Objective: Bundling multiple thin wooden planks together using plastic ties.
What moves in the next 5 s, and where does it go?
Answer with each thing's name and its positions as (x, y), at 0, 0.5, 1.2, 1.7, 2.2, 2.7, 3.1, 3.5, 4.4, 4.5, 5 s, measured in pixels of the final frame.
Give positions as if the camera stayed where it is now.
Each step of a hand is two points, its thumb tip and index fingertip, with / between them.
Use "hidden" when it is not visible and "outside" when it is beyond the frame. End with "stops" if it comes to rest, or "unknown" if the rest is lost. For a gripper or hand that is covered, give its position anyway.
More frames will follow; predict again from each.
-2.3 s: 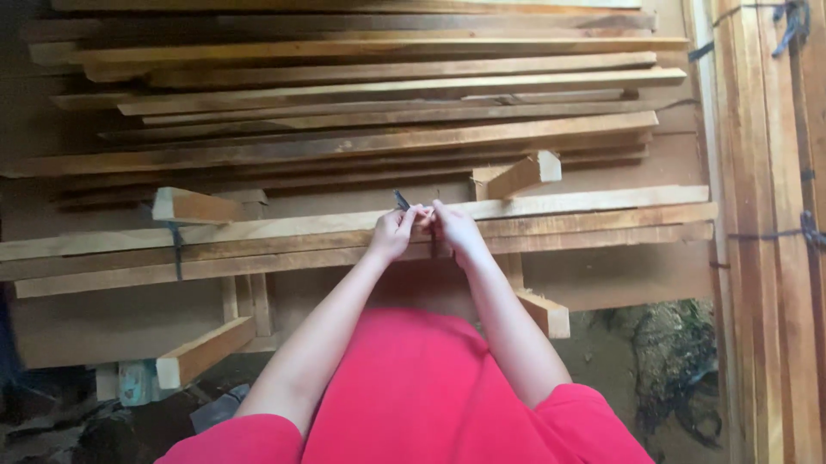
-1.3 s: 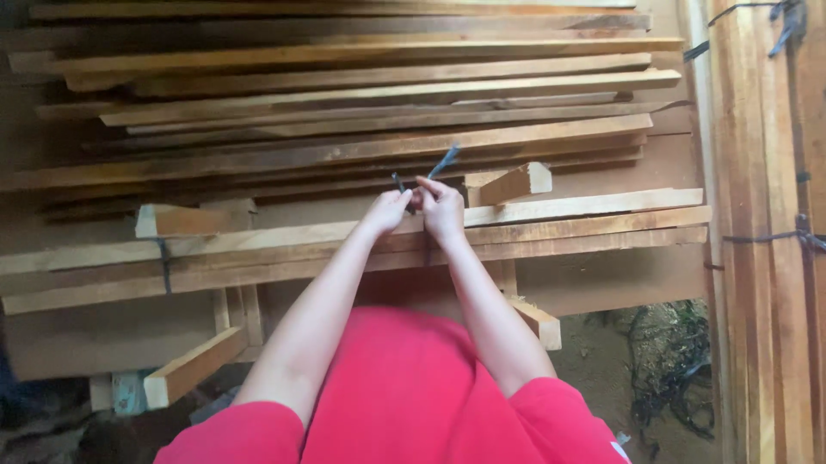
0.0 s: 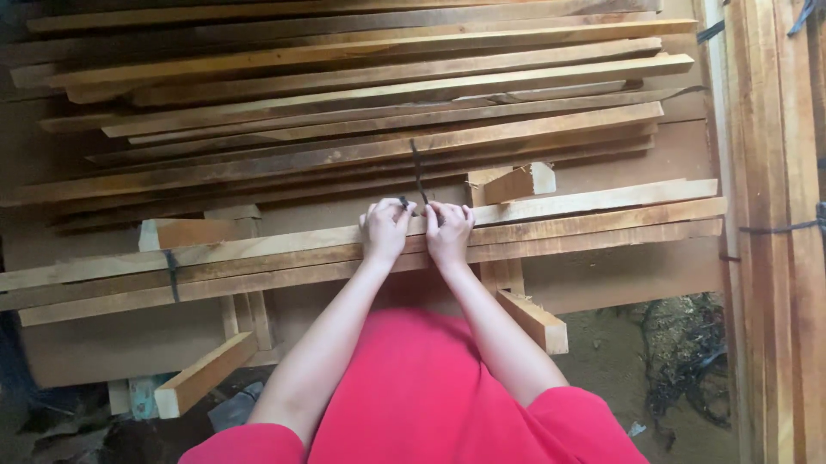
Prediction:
left hand: (412, 207)/(410, 211) (430, 193)/(427, 198) (419, 194)/(415, 211) (423, 204)/(422, 208) (419, 204)/(418, 205) (423, 195)/(420, 201) (422, 192)/(422, 202) (413, 197)/(410, 198) (414, 184)/(413, 197) (412, 183)/(408, 199) (424, 199)/(415, 217)
right hand: (427, 206)/(427, 206) (421, 203)/(421, 212) (423, 196)/(422, 209) (418, 206)/(435, 200) (425, 210)/(421, 207) (420, 216)/(417, 213) (424, 206)/(418, 205) (416, 232)/(416, 233) stops

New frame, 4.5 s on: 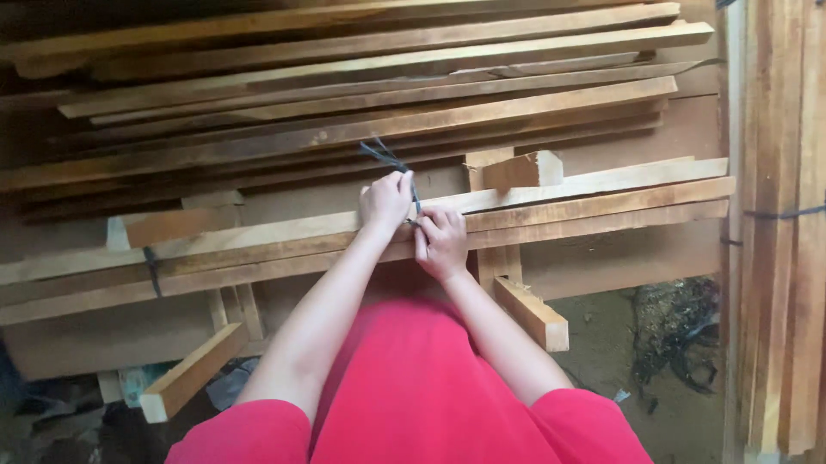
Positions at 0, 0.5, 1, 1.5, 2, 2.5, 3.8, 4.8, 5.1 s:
left hand: (411, 177)/(406, 192) (423, 195)/(414, 213) (422, 197)/(418, 201) (422, 190)/(417, 195) (426, 192)/(417, 205) (428, 195)/(422, 200) (414, 200)/(418, 195) stops
right hand: (415, 229)/(416, 228) (416, 232)/(418, 231) (426, 210)/(422, 219) (423, 215)/(415, 219) (417, 226)/(416, 225) (415, 233)/(417, 232) (417, 196)/(415, 192) (420, 205)/(415, 193) (422, 201)/(417, 204)

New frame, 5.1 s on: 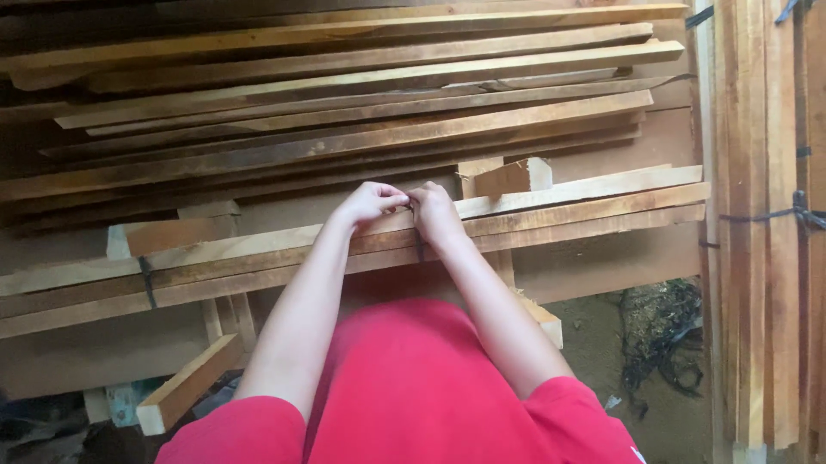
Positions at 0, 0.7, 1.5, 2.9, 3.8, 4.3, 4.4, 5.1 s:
bundle of thin wooden planks: (351, 250) (351, 250) (351, 250) (351, 250) (350, 246) (333, 245) (335, 246) (337, 260)
dark plastic tie: (413, 206) (415, 207) (408, 205) (408, 205) (374, 205) (374, 205) (374, 205) (369, 322)
left hand: (405, 203)/(406, 200) (411, 201)/(409, 197) (412, 203)/(410, 191) (423, 186)/(414, 188) (358, 222)/(342, 199) (355, 231)/(339, 213) (356, 231)/(339, 213) (341, 270)/(323, 235)
right hand: (412, 202)/(407, 204) (413, 210)/(418, 208) (417, 203)/(421, 202) (409, 216)/(421, 228) (378, 208)/(397, 203) (362, 241)/(384, 220) (364, 238)/(381, 221) (366, 271)/(378, 230)

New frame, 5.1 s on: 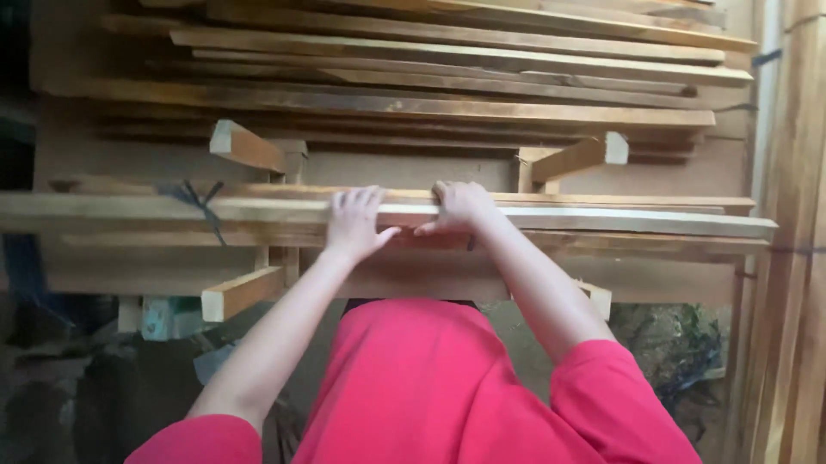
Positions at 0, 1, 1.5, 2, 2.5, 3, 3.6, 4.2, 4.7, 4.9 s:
bundle of thin wooden planks: (394, 218) (402, 232) (401, 233) (396, 234) (393, 236) (394, 236) (388, 242) (391, 204) stops
dark plastic tie: (471, 241) hidden hidden hidden hidden hidden (467, 236) (480, 182) (488, 173) (478, 217)
left hand: (395, 229)/(386, 192) (369, 250)/(378, 208) (374, 254)/(380, 207) (368, 256)/(373, 206) (362, 253)/(363, 211) (365, 256)/(367, 213) (378, 265)/(371, 274) (352, 200)/(366, 210) (361, 190)/(368, 211) (361, 188)/(370, 212)
right hand: (422, 232)/(437, 198) (438, 257)/(444, 212) (435, 256)/(445, 213) (432, 263)/(438, 214) (435, 254)/(437, 218) (423, 258)/(433, 215) (406, 239)/(421, 223) (421, 237)/(431, 175) (420, 236)/(431, 172) (411, 210)/(430, 184)

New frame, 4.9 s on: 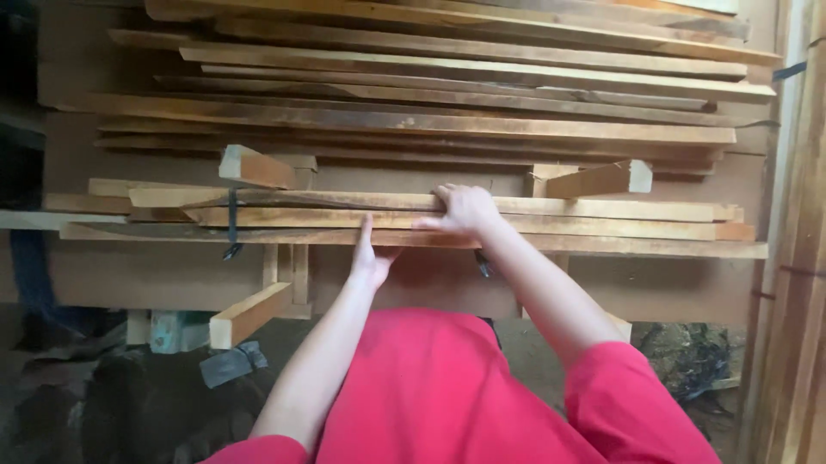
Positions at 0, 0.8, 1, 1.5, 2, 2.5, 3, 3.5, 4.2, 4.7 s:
dark plastic tie: (483, 259) (488, 249) (486, 245) (486, 243) (490, 216) (492, 254) (499, 240) (492, 216) (491, 215) (498, 220)
left hand: (367, 202)/(375, 223) (366, 205)/(372, 213) (367, 208)/(374, 219) (367, 208)/(374, 222) (366, 205)/(376, 222) (367, 197)/(369, 229) (304, 230)/(332, 233) (296, 203)/(314, 221) (304, 210)/(325, 212) (305, 213)/(335, 214)
right hand: (417, 226)/(437, 197) (405, 201)/(442, 204) (404, 203)/(446, 206) (405, 201)/(443, 205) (419, 261)/(423, 188) (431, 252)/(425, 189) (438, 228)/(447, 196) (457, 203)/(471, 195) (489, 239)/(491, 191) (489, 243)/(491, 192)

